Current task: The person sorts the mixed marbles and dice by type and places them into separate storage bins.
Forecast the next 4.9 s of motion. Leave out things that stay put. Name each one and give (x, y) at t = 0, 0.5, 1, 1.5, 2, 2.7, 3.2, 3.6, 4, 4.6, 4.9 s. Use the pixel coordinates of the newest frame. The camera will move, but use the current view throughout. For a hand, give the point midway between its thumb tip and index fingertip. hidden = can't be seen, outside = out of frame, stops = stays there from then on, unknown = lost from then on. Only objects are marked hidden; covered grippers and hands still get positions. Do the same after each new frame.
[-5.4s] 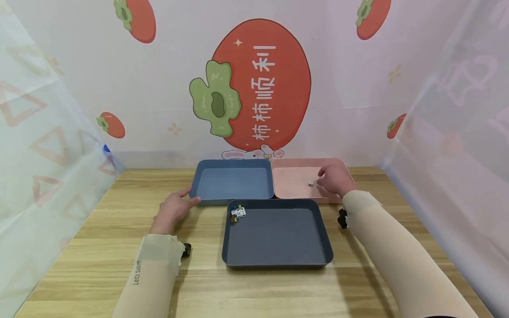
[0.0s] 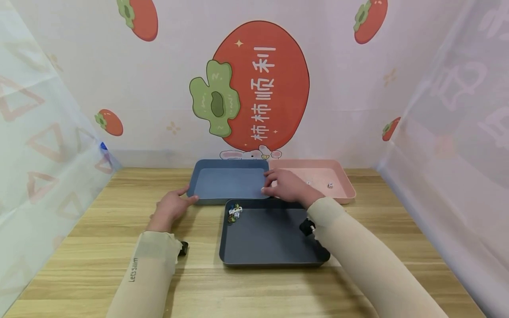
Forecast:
white die: (263, 189) (310, 180) (319, 181) (320, 186) stops
right hand: (263, 193) (312, 182) (322, 181) (321, 180) (313, 175) (261, 178) (240, 213) (239, 219) stops

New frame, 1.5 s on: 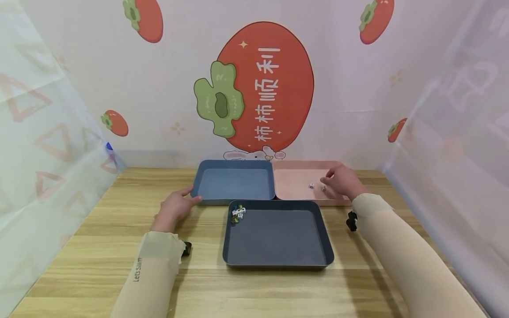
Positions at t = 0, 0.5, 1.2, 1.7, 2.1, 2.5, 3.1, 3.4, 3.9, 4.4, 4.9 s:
white die: hidden hidden hidden (240, 216) (240, 216) (244, 217) (245, 219) (245, 219) (254, 201) (296, 177) (321, 179)
right hand: (325, 181) (317, 176) (264, 179) (244, 214) (242, 219) (244, 218) (245, 221) (245, 221) (255, 203) (297, 178) (323, 181)

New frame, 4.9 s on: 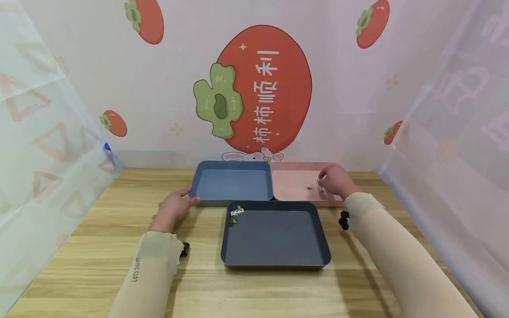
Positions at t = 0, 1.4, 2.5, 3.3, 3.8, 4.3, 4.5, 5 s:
yellow-green marble: (235, 222) (235, 222) (235, 222) (236, 224) (236, 224) (236, 223) (238, 221) (244, 212)
right hand: (321, 182) (283, 171) (236, 222) (236, 225) (236, 225) (236, 226) (238, 224) (245, 215)

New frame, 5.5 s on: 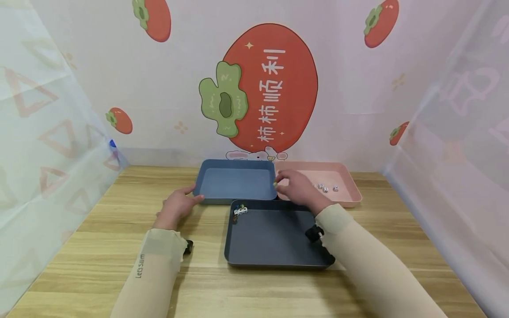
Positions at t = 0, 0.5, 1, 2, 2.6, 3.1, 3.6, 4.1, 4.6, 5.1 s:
yellow-green marble: (275, 184) (314, 175) (302, 177) (262, 192) (262, 192) hidden hidden hidden hidden hidden
white die: hidden hidden hidden (239, 211) (239, 211) (239, 211) (239, 211) (243, 214) (245, 216) (248, 216)
dark gray tray: (279, 233) (279, 233) (279, 233) (265, 235) (265, 235) (276, 235) stops
right hand: (275, 186) (315, 177) (303, 179) (265, 178) (272, 183) (283, 182) (245, 206) (244, 215) (245, 216) (247, 218)

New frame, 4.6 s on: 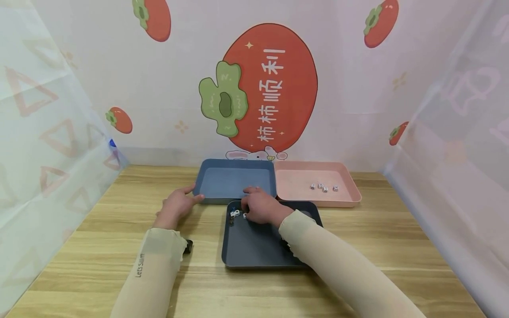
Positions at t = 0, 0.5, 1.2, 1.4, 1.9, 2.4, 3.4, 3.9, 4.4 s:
white die: (245, 216) (248, 216) (250, 203) (257, 189) (296, 171) (320, 179) hidden hidden hidden
right hand: (245, 216) (247, 217) (249, 205) (257, 192) (297, 173) (321, 181) (318, 180) (292, 165) (246, 212)

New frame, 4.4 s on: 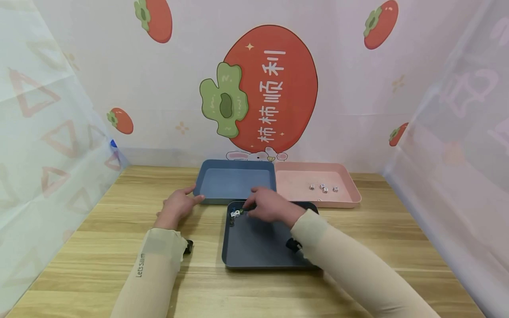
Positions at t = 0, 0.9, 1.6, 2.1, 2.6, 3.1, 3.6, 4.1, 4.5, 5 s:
dark amber marble: (232, 223) hidden (232, 224) (238, 203) (261, 182) (263, 194) hidden hidden hidden hidden
right hand: (246, 213) (233, 231) (232, 231) (238, 202) (262, 182) (265, 184) (255, 186) (241, 211) (242, 214) (242, 215)

